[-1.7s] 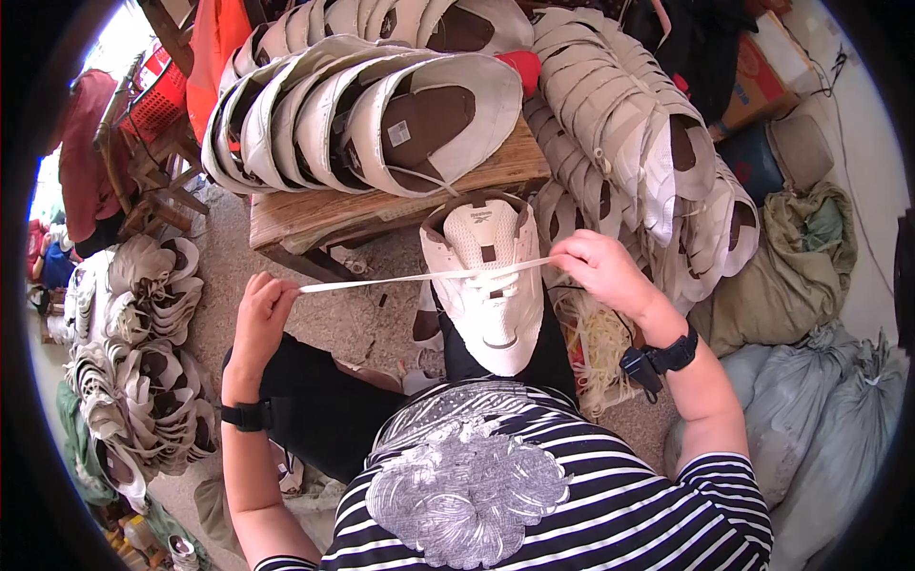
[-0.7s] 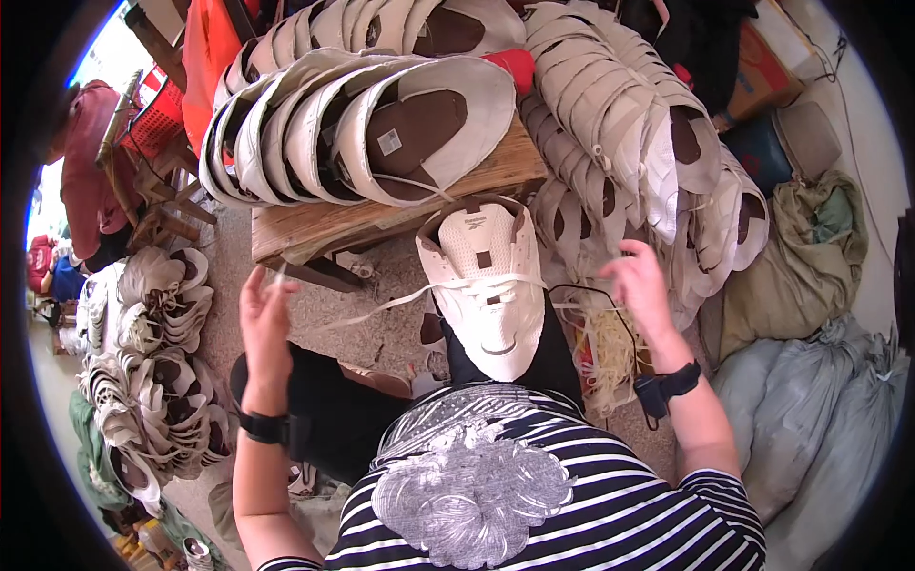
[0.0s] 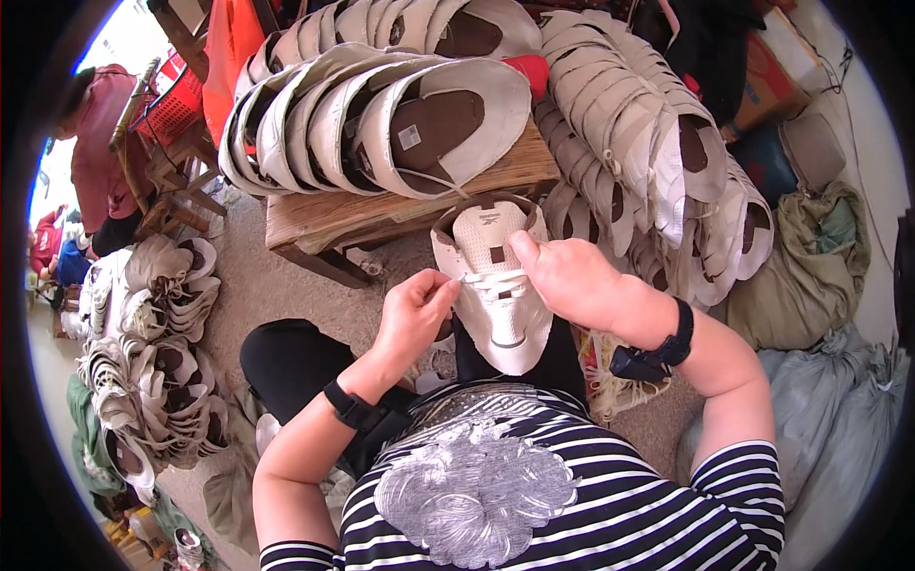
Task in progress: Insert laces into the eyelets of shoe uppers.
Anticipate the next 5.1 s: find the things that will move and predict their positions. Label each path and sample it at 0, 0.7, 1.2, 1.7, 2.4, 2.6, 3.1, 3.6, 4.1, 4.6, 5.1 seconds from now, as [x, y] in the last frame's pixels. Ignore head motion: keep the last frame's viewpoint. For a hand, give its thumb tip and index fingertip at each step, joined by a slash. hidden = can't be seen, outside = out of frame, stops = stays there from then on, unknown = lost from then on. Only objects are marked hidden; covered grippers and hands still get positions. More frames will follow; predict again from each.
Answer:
white laced shoe upper: [496, 285] [501, 283] [504, 308] [496, 286] [500, 291] [499, 294] [499, 291] [506, 291] stops
white flat shoelace: [490, 281] [505, 279] [499, 271] [487, 277] [496, 287] [495, 288] [468, 257] [496, 265] [503, 280] [498, 276] [525, 262]
left hand: [452, 284]/[454, 291] [463, 281]/[458, 264] [502, 252]/[491, 253] [436, 242]/[441, 250] [476, 258]/[470, 248] [468, 260]/[464, 253] [459, 273]/[461, 262] [482, 262]/[480, 254] [481, 259]/[482, 251] [458, 291]/[452, 281] [474, 303]/[475, 292]
right hand: [535, 268]/[529, 250] [545, 263]/[542, 251] [509, 256]/[514, 248] [517, 247]/[516, 242] [501, 251]/[497, 234] [498, 253]/[491, 242] [358, 163]/[352, 159] [460, 203]/[465, 190] [516, 264]/[525, 251] [550, 238]/[556, 234] [747, 169]/[755, 173]

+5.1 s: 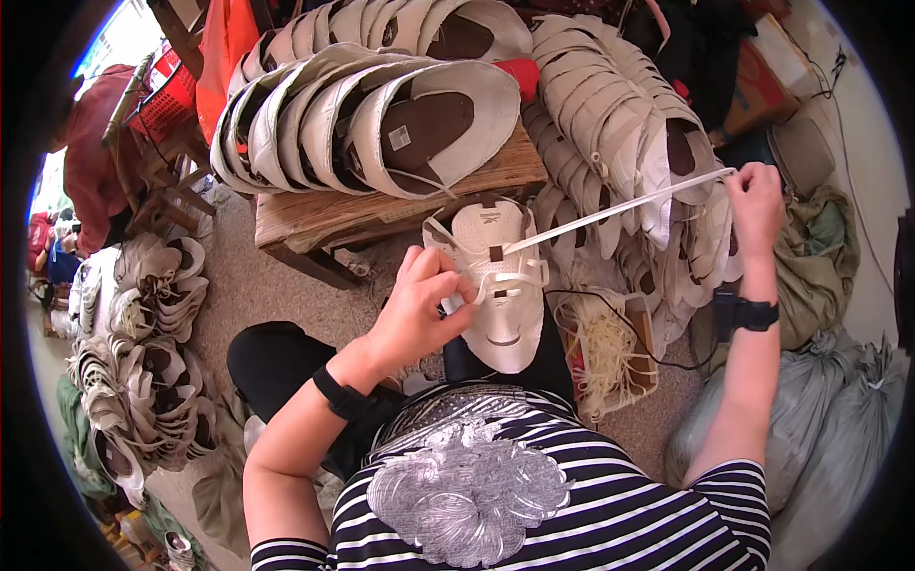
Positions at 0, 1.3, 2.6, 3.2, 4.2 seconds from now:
white flat shoelace: [512, 264] [488, 269] stops
left hand: [461, 304]/[462, 294] [336, 286]/[337, 279] [312, 279]/[317, 283] [316, 284]/[320, 287] [279, 269]/[285, 260]
right hand: [735, 173]/[742, 177] [517, 285]/[524, 276] [530, 263]/[541, 257] [525, 261]/[523, 256] [682, 192]/[676, 181]

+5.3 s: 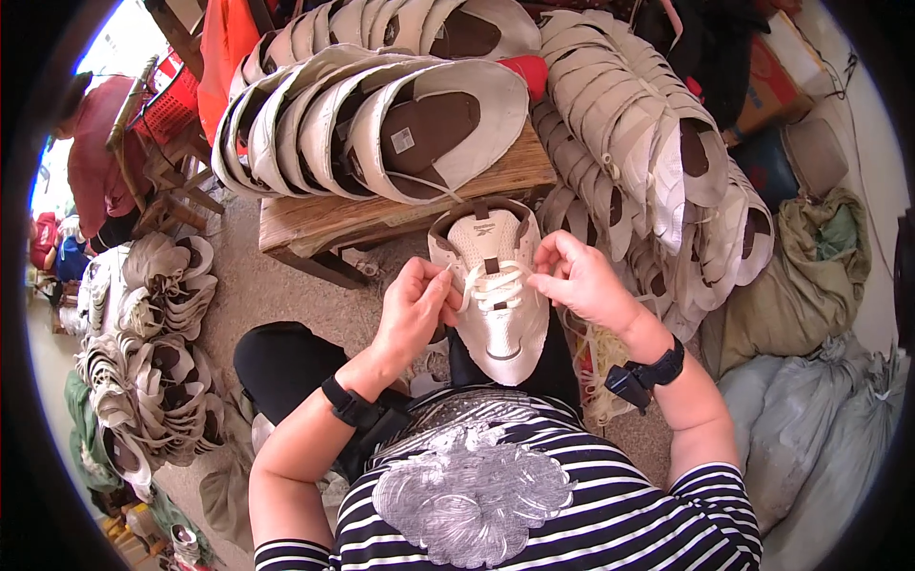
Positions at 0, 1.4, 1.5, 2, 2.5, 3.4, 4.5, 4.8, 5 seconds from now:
white laced shoe upper: [495, 293] [494, 291] [493, 291] [500, 300] [506, 297] [466, 311] [493, 290] stops
white flat shoelace: [493, 281] [493, 281] [493, 279] [501, 293] [521, 277] [435, 279] [492, 272] stops
left hand: [446, 273]/[449, 283] [457, 267]/[449, 268] [460, 262]/[454, 270] [497, 245]/[499, 238] [511, 262]/[512, 250] [399, 175]/[424, 173] [419, 260]/[423, 252] [431, 260]/[435, 250] [432, 266]/[439, 243]
right hand: [534, 282]/[544, 278] [572, 261]/[568, 253] [545, 257]/[546, 260] [522, 266]/[522, 256] [544, 258]/[530, 236] [463, 239]/[455, 225] [538, 247]/[536, 259] [541, 251]/[542, 256] [540, 249]/[548, 253]

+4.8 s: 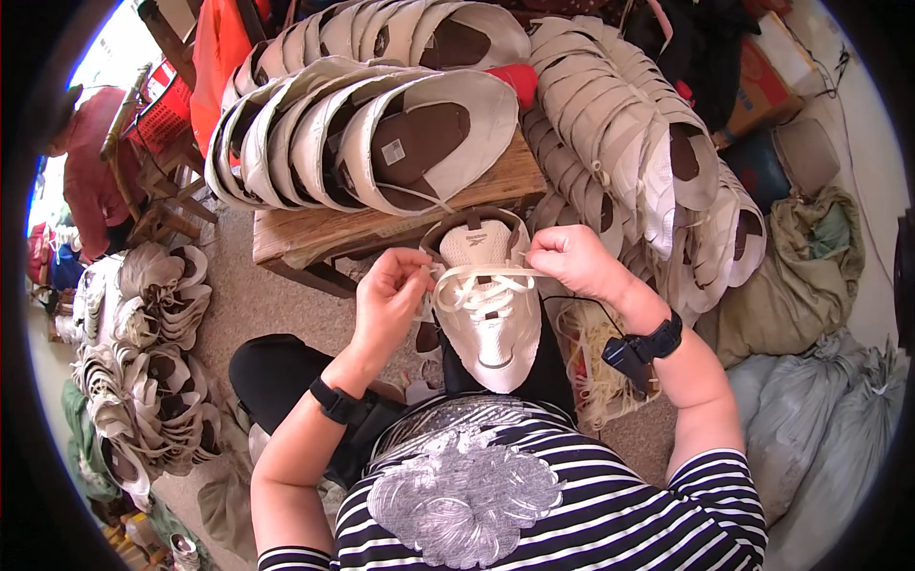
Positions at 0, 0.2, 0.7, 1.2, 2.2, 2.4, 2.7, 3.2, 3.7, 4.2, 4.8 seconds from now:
white flat shoelace: [483, 284] [483, 283] [482, 283] [486, 283] [485, 285] [488, 284] [456, 283] [484, 275] hidden hidden hidden
white unlaced shoe upper: hidden hidden hidden hidden [443, 312] [447, 316] [385, 365] [369, 353] [496, 292] [503, 300] [477, 294]
left hand: [424, 270]/[427, 260] [425, 276]/[432, 253] [436, 274]/[445, 249] [447, 270]/[436, 270] [437, 354]/[441, 343] [445, 358]/[445, 353] [380, 314]/[388, 324] [221, 287]/[304, 261] [436, 268]/[429, 229] [486, 247]/[464, 203] [453, 250]/[432, 216]
right hand: [532, 259]/[534, 264] [531, 258]/[540, 261] [525, 261]/[535, 258] [525, 262]/[519, 246] [548, 232]/[549, 234] [560, 235]/[559, 237] [495, 244]/[492, 242] [464, 375]/[429, 351] [558, 230]/[532, 242] [556, 234]/[556, 204] [613, 260]/[603, 260]

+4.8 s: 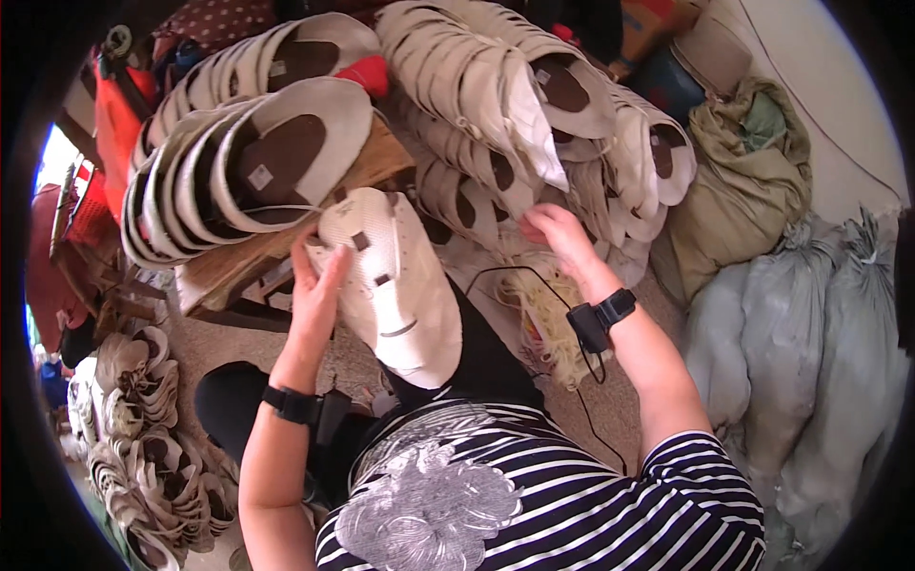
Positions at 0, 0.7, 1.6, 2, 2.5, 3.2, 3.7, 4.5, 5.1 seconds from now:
white unlaced shoe upper: [389, 285] [383, 287] [385, 275] [385, 275] [392, 280] [387, 284] [391, 283] [392, 285] [409, 280]
white flat shoelace: hidden [557, 277] [463, 251] [396, 293] [402, 273] [393, 282] [397, 276] [394, 283] [415, 275]
left hand: [343, 247]/[323, 223] [335, 250]/[316, 225] [380, 325]/[401, 341] [408, 323]/[422, 329] [387, 295]/[385, 275] [396, 303]/[390, 278] [396, 302]/[387, 281] [153, 451]/[155, 443] [245, 323]/[243, 299]
right hand: [528, 215]/[520, 219] [552, 266]/[557, 262] [551, 189]/[543, 176] [430, 273]/[406, 260] [420, 268]/[425, 262] [408, 276]/[412, 270] [401, 268]/[406, 262] [509, 262]/[512, 256] [636, 275]/[632, 268]

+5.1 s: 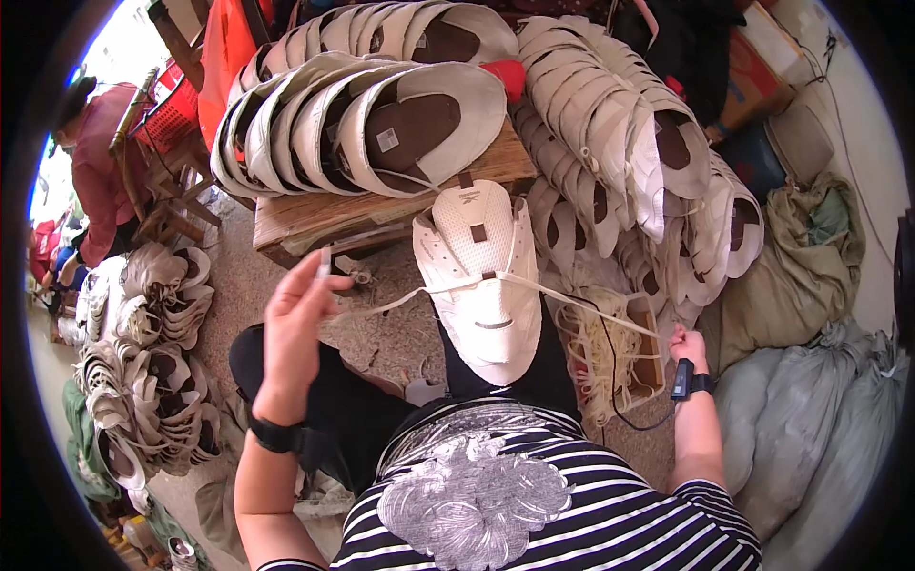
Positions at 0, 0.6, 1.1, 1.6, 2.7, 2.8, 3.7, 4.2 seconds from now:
left hand: [320, 279]/[322, 255] [456, 287]/[456, 302] [461, 282]/[453, 292] [448, 296]/[450, 268] [473, 252]/[476, 248] [472, 251]/[475, 248] [467, 243]/[467, 242] [471, 243]/[469, 242]
right hand: [679, 329]/[677, 322] [557, 260]/[548, 252] [529, 267]/[527, 272] [516, 278]/[529, 277] [521, 284]/[519, 260] [521, 284]/[519, 260] [508, 261]/[517, 251] [506, 208]/[501, 217]

